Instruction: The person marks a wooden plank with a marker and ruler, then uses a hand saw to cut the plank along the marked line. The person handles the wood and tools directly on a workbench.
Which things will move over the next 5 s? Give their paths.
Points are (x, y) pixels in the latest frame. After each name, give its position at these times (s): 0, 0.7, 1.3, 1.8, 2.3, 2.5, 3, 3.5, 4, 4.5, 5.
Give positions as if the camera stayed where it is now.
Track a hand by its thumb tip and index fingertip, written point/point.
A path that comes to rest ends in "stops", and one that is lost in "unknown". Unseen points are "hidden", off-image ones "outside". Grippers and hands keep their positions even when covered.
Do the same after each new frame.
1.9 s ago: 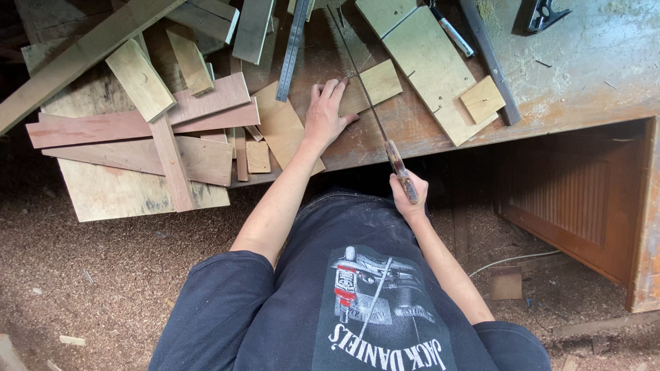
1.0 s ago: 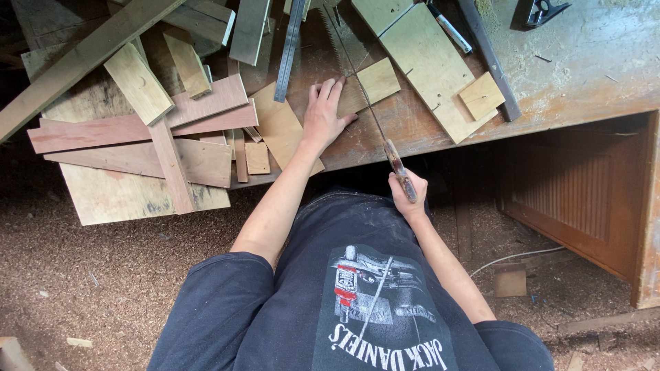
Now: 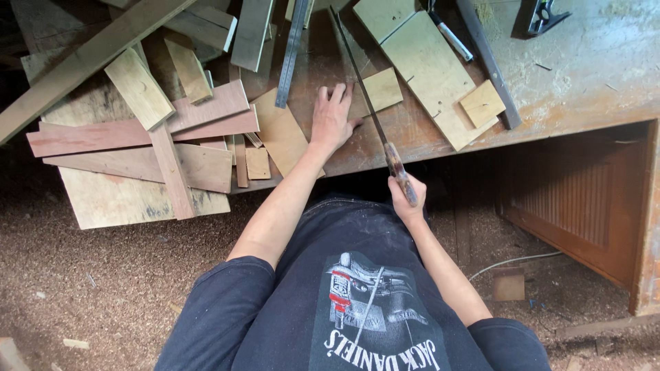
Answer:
hand saw with wooden handle: (374, 113) (374, 107) (379, 122) (380, 127) (380, 123) (371, 98) (372, 102) (376, 112) (379, 123) stops
right hand: (391, 175)/(394, 179) (390, 175)/(392, 177) (394, 189)/(395, 192) (397, 193)/(399, 194) (397, 187)/(400, 191) (387, 169)/(391, 176) (388, 172)/(393, 178) (389, 179)/(393, 184) (393, 186)/(395, 188) (394, 193)/(397, 198) (393, 185)/(397, 191)

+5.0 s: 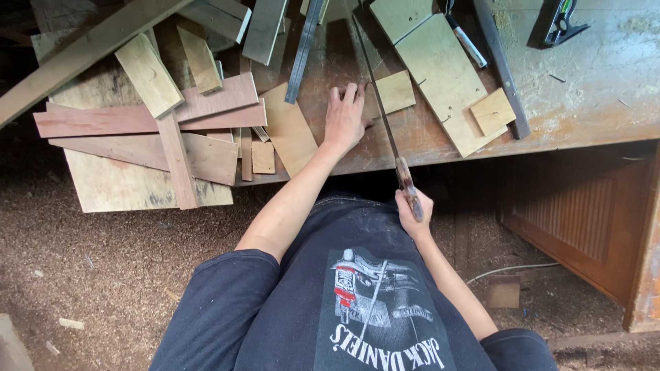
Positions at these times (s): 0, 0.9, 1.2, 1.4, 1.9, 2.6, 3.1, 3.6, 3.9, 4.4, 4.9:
hand saw with wooden handle: (387, 126) (387, 123) (390, 132) (385, 116) (382, 113) (387, 133) (391, 137) (394, 138) (393, 141) (396, 144) (394, 138)
right hand: (398, 189)/(401, 195) (397, 187)/(400, 193) (399, 198)/(403, 203) (394, 182)/(398, 189) (392, 178)/(398, 186) (400, 200)/(406, 207) (406, 200)/(410, 206) stops

